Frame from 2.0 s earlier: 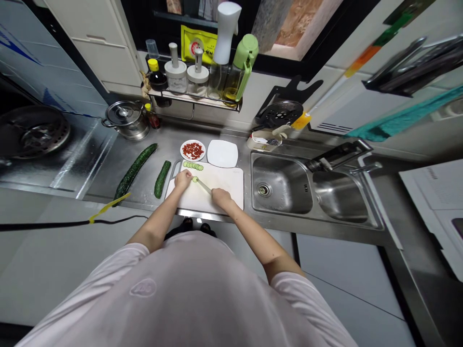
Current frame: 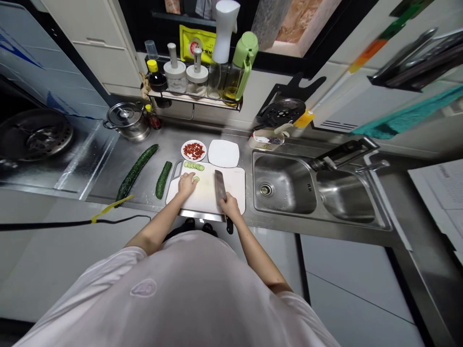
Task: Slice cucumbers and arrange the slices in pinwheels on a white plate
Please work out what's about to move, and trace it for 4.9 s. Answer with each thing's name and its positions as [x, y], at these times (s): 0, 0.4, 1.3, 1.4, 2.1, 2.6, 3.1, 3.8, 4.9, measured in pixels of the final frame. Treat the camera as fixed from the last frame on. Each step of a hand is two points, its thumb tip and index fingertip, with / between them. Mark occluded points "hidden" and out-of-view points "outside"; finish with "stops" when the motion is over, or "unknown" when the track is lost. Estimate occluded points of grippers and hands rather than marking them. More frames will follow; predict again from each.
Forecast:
steel cleaver with black handle: [221, 190] [227, 191] [225, 191] [225, 192] [225, 192] [220, 191] [210, 190] [210, 191] [208, 187]
round cucumber slice: [197, 178] [197, 180] [187, 167] hidden hidden hidden hidden hidden hidden
left hand: [196, 179]/[195, 175] [196, 179]/[196, 178] [189, 170]/[190, 169] [195, 170]/[196, 167] [200, 170]/[202, 166] [202, 176]/[199, 176] [198, 181]/[196, 182] [195, 179]/[193, 179] [195, 179]/[193, 178]

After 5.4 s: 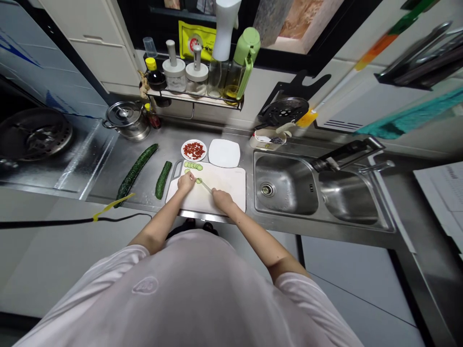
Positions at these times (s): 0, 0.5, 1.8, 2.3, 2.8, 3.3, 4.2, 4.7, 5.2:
steel cleaver with black handle: [207, 187] [210, 189] [209, 189] [207, 187] [207, 187] [207, 187] [209, 190] [214, 194] [216, 193]
round cucumber slice: [198, 180] [199, 180] [199, 180] [199, 181] [198, 180] [199, 180] [199, 180] [198, 182] [184, 173]
left hand: [195, 179]/[193, 178] [196, 179]/[193, 178] [196, 178]/[193, 179] [196, 179]/[193, 179] [196, 179]/[193, 179] [196, 179]/[193, 179] [198, 182]/[198, 177] [196, 181]/[196, 180] [186, 175]/[185, 171]
right hand: [218, 195]/[214, 194] [222, 201]/[218, 199] [220, 198]/[217, 197] [218, 196]/[214, 194] [217, 195]/[214, 194] [217, 196]/[214, 194] [221, 201]/[217, 199] [223, 205]/[222, 203] [223, 204]/[223, 202]

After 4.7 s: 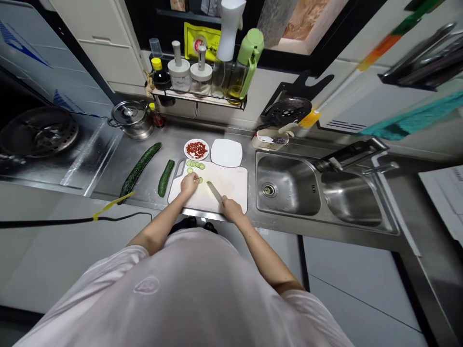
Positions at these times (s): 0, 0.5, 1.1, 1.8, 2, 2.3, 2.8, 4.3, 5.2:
round cucumber slice: [200, 180] [186, 172] [187, 171] [188, 171] hidden hidden hidden hidden hidden
left hand: [199, 180]/[199, 179] [188, 173]/[188, 170] [187, 173]/[188, 171] [188, 172]/[188, 170] [193, 170]/[194, 167] [201, 169]/[202, 164] [201, 168]/[202, 165] [200, 179]/[200, 178] [199, 180]/[202, 179]

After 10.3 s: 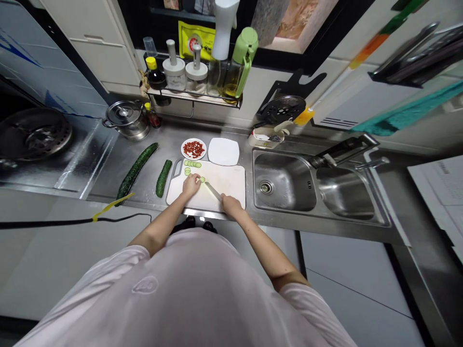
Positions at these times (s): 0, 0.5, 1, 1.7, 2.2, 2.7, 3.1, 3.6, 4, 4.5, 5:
steel cleaver with black handle: [214, 192] [222, 189] [221, 184] [218, 185] [217, 185] [217, 185] [217, 184] [217, 184] [217, 184] [215, 186] [212, 190]
round cucumber slice: [203, 179] [201, 179] [202, 180] [183, 173] [184, 174] hidden hidden hidden hidden hidden hidden
left hand: [199, 181]/[200, 178] [201, 181]/[201, 178] [200, 179]/[200, 179] [184, 176]/[185, 173] [184, 176]/[185, 174] [197, 168]/[197, 163] [196, 167]/[198, 164] [201, 174]/[201, 172] [199, 178]/[201, 175] stops
right hand: [225, 202]/[222, 200] [227, 200]/[227, 196] [225, 198]/[226, 188] [223, 197]/[225, 200] [222, 197]/[225, 199] [222, 198]/[225, 199] [222, 198]/[225, 199] [222, 197]/[225, 199] [222, 197]/[225, 199] [222, 200]/[224, 201] [219, 203]/[222, 203]

